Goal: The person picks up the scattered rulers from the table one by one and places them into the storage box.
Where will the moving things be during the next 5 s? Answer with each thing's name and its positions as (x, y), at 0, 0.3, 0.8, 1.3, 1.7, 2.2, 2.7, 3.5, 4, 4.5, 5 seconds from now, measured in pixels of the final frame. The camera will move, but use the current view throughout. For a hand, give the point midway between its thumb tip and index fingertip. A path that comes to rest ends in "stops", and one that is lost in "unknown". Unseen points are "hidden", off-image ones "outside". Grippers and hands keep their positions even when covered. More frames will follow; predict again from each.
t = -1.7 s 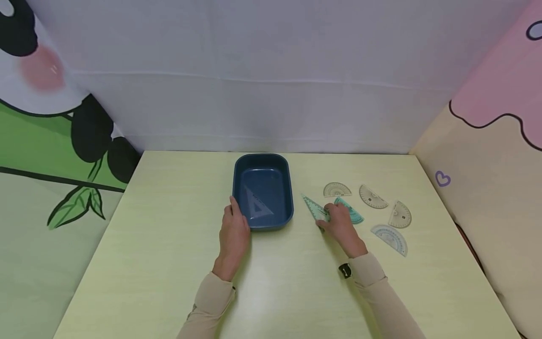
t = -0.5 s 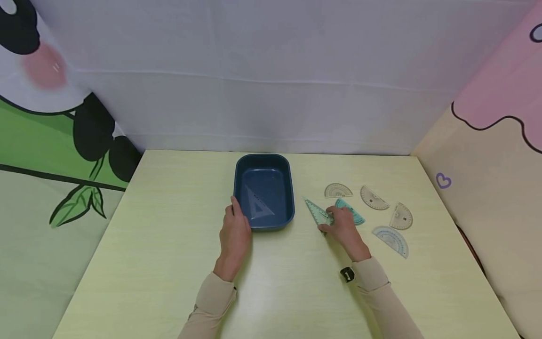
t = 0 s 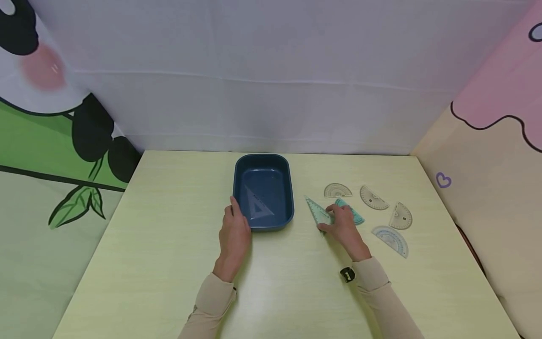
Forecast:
green transparent triangle ruler: (319, 214) (319, 214) (321, 214) (321, 204) (319, 195) (311, 188) (301, 187) (279, 189) (268, 196) (262, 202) (258, 202)
right hand: (315, 218) (316, 217) (320, 213) (322, 202) (319, 196) (311, 191) (301, 189) (282, 190) (269, 198) (261, 204) (258, 207)

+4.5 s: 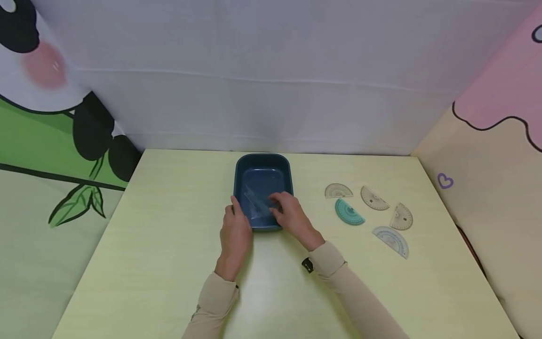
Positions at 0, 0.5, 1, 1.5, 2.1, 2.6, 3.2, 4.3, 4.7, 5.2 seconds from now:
right hand: (262, 204) (258, 206) (258, 207) (260, 207) (262, 210) (263, 210) (261, 203) (276, 193) (285, 193) (296, 195)

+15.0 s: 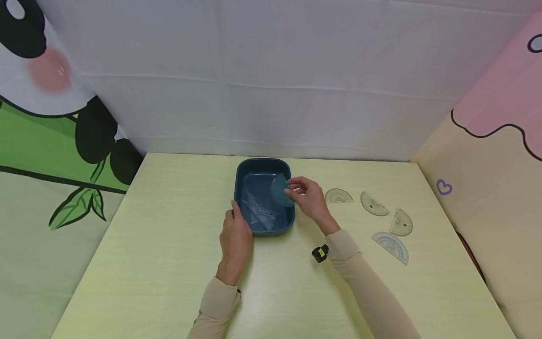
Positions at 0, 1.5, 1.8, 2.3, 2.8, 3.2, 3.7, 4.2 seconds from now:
teal protractor: (281, 191) (267, 198) (265, 199) (264, 200) (265, 201) stops
right hand: (279, 187) (262, 193) (260, 194) (260, 197) stops

